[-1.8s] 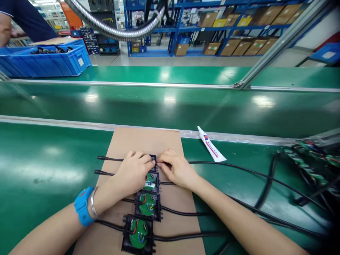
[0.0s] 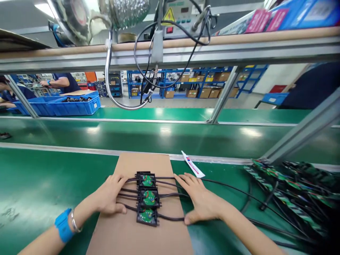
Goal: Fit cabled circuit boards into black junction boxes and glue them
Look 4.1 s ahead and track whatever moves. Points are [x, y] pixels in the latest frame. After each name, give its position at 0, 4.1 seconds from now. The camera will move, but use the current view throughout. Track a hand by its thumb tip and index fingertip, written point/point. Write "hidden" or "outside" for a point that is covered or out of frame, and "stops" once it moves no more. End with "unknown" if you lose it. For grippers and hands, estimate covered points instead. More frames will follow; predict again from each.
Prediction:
bunch of assembled junction boxes with cables: [148, 197] [86, 139]
right hand: [187, 218]/[173, 177] [134, 206]/[132, 209]

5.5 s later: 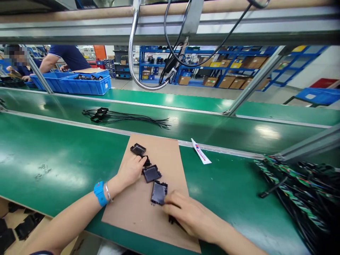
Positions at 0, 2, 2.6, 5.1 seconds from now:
black junction box: [144, 161] hidden hidden [154, 163]
black junction box: [176, 218] hidden [147, 201] [147, 201]
left hand: [140, 166]/[148, 159] [168, 147]/[164, 143] unknown
right hand: [174, 211]/[164, 212] outside [271, 185]/[313, 166] [211, 159]/[214, 167]

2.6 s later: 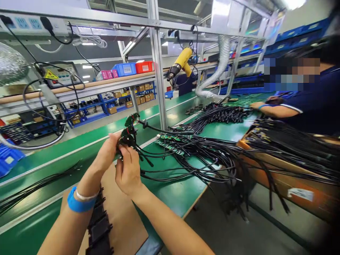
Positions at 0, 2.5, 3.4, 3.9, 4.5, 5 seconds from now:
round green circuit board with cables: hidden [86, 189] [88, 181] [90, 187] stops
round green circuit board with cables: hidden [96, 198] [100, 212] [100, 212] [100, 212] [94, 198]
round green circuit board with cables: hidden [97, 213] [98, 225] stops
round green circuit board with cables: hidden [105, 233] [105, 248] stops
left hand: [115, 135]/[132, 135] outside/[60, 254] [72, 205]/[73, 211] [69, 204]/[71, 206] [83, 220]/[84, 219] [76, 210]/[80, 213]
right hand: [119, 161]/[119, 145] [115, 164]/[124, 166] [90, 185]/[91, 182] [106, 179]/[105, 182] [101, 206]/[103, 201] [101, 197]/[100, 194]

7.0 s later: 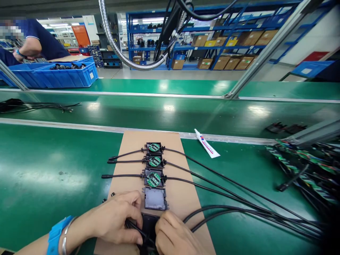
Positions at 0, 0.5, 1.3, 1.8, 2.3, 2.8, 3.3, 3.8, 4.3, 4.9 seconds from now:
white glue tube: [207, 145] [207, 145] [207, 145] [207, 145] [191, 142] [158, 150] [162, 160] [160, 155] [158, 123] [154, 127]
round green circuit board with cables: [158, 213] [156, 200] [158, 198] stops
round green circuit board with cables: hidden [151, 252] [149, 225] [153, 229] [153, 224] stops
left hand: [140, 248]/[141, 233] [136, 196]/[135, 198] [115, 215]/[111, 223] [115, 224]/[117, 221] [162, 177]/[163, 174] [162, 158]/[159, 170] [163, 165]/[162, 175] [166, 153]/[159, 161] [156, 168]/[161, 159] [157, 169]/[160, 158]
right hand: [153, 244]/[164, 247] [174, 199]/[168, 199] [178, 227]/[180, 239] [185, 219]/[183, 220] [183, 145]/[189, 147] [167, 162]/[166, 174] [163, 162]/[162, 172] [165, 155]/[152, 141] [154, 114]/[153, 118] [150, 115]/[151, 127]

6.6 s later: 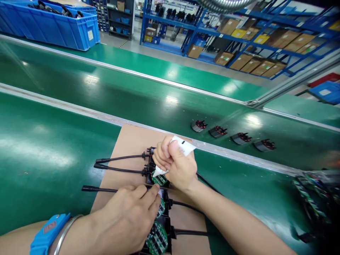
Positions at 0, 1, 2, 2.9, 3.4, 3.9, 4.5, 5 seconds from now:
white glue tube: [175, 154] [182, 158] [164, 203] [177, 197] outside outside [177, 252] hidden
left hand: [150, 223]/[162, 196] [153, 221]/[162, 195] outside/[154, 228] outside/[153, 229] outside outside outside outside
right hand: [174, 140]/[170, 158] [181, 142]/[179, 161] [166, 182]/[165, 200] [178, 180]/[176, 198] [173, 247]/outside outside [177, 232]/[177, 245] unknown

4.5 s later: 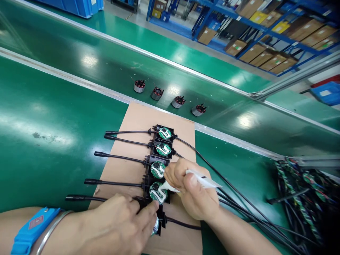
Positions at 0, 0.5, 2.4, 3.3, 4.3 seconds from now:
white glue tube: [190, 183] outside hidden [265, 161] [262, 172]
round green circuit board with cables: [155, 224] [155, 224] [155, 224] [155, 224] [150, 218]
left hand: [139, 229]/[156, 218] outside/[139, 254] outside [119, 217]/[130, 206] [135, 214]/[136, 213]
right hand: [188, 174]/[183, 189] outside unknown

